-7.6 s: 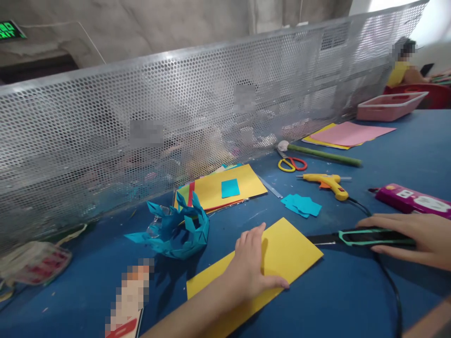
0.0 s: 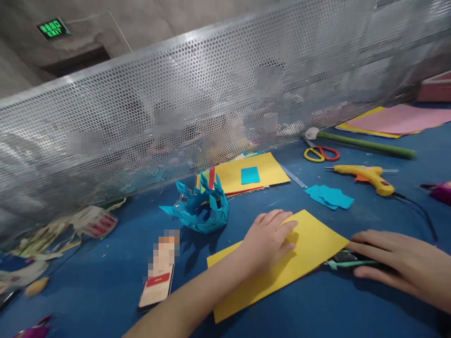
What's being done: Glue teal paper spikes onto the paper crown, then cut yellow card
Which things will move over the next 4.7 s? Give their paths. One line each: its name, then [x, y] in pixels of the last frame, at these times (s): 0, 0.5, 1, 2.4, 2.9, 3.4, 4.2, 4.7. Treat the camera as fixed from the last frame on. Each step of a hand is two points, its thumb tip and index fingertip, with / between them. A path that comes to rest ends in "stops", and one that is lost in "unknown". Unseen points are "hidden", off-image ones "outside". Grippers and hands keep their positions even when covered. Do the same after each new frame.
black and green utility knife: [350, 260] [332, 266] [325, 269] hidden [286, 284] [281, 287] [278, 287] [277, 289]
folded yellow card: [282, 262] [277, 263] [278, 263] [277, 254] [275, 253] stops
left hand: [295, 242]/[297, 225] [286, 251]/[294, 234] [286, 252]/[293, 235] [250, 271]/[262, 254] stops
right hand: [355, 267]/[341, 249] [338, 272]/[321, 249] [337, 278]/[317, 255] unknown

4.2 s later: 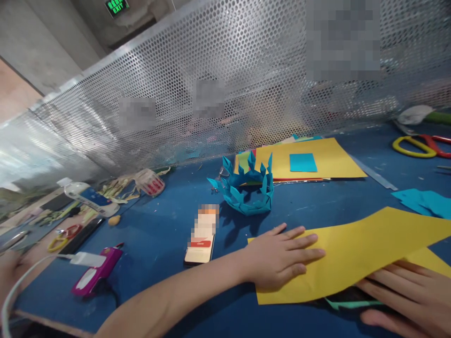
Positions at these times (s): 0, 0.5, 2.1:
black and green utility knife: [349, 299] [349, 300] [333, 300]
right hand: [371, 304]/[356, 285] [371, 300]/[350, 287] [347, 311]/[334, 283]

